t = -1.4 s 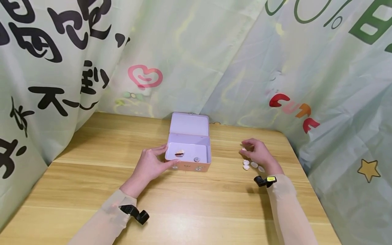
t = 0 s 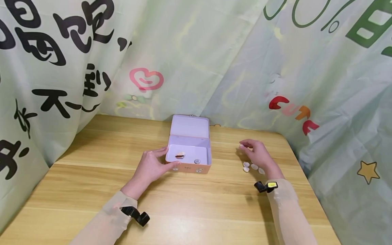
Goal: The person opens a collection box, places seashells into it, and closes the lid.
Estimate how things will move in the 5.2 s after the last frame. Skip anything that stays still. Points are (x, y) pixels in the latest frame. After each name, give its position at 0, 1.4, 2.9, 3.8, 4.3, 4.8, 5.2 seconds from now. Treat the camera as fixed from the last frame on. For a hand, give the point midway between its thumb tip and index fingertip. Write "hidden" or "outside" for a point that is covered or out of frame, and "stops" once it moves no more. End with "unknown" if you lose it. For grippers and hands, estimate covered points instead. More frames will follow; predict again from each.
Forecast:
small white seashell: (241, 146) (221, 140) (191, 144) hidden hidden hidden hidden
right hand: (244, 145) (223, 139) (193, 145) (190, 148) (195, 145) (210, 144) (220, 144)

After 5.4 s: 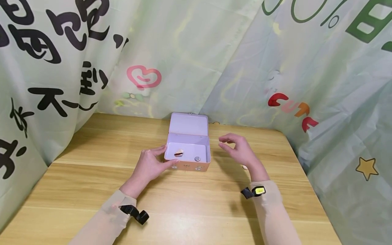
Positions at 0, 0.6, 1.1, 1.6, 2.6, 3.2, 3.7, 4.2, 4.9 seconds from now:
small white seashell: hidden hidden hidden (250, 152) (250, 150) (242, 143) (233, 139) (226, 136) (207, 133)
right hand: (224, 143) (237, 143) (244, 147) (251, 150) (253, 150) (245, 142) (235, 138) (227, 135) (209, 135)

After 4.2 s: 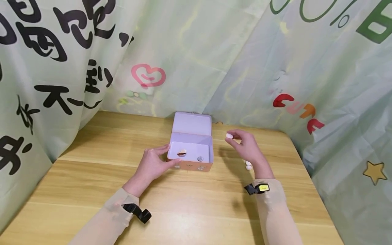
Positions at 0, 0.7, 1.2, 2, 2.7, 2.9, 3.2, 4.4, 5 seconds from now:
small white seashell: (230, 136) (211, 133) (201, 137) (194, 141) (193, 155) stops
right hand: (231, 135) (213, 135) (202, 139) (196, 144) (195, 145) (198, 142) (212, 139) (261, 151) (260, 157)

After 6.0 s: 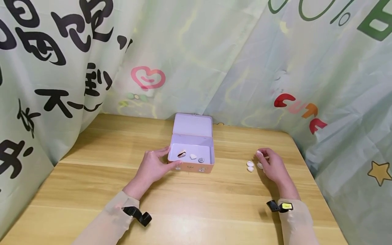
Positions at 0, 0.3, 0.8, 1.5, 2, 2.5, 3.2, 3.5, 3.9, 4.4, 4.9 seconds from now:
small white seashell: (258, 152) (258, 149) (253, 149) (242, 145) (231, 142) (219, 142) (204, 144) (201, 145) (197, 145) (192, 146) (191, 147)
right hand: (263, 152) (262, 149) (257, 148) (246, 145) (234, 142) (222, 143) (207, 147) (203, 148) (198, 148) (193, 149) (192, 150)

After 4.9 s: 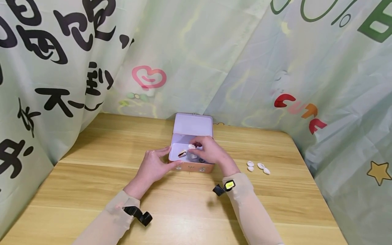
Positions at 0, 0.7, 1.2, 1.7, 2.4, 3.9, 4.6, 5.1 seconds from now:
small white seashell: (251, 163) (251, 163) hidden hidden (250, 164) (251, 157) (246, 151) (237, 146)
right hand: (193, 150) (205, 145) (226, 147) (247, 152) (254, 161) (254, 156) (250, 151) (239, 146)

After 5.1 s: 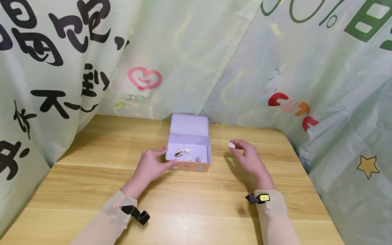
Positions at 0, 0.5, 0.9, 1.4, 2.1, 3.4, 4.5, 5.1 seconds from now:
small white seashell: (232, 145) (223, 142) (218, 141) (209, 139) (194, 142) (188, 157) stops
right hand: (235, 145) (226, 142) (220, 141) (211, 140) (195, 143) (190, 149) (223, 148) (247, 157)

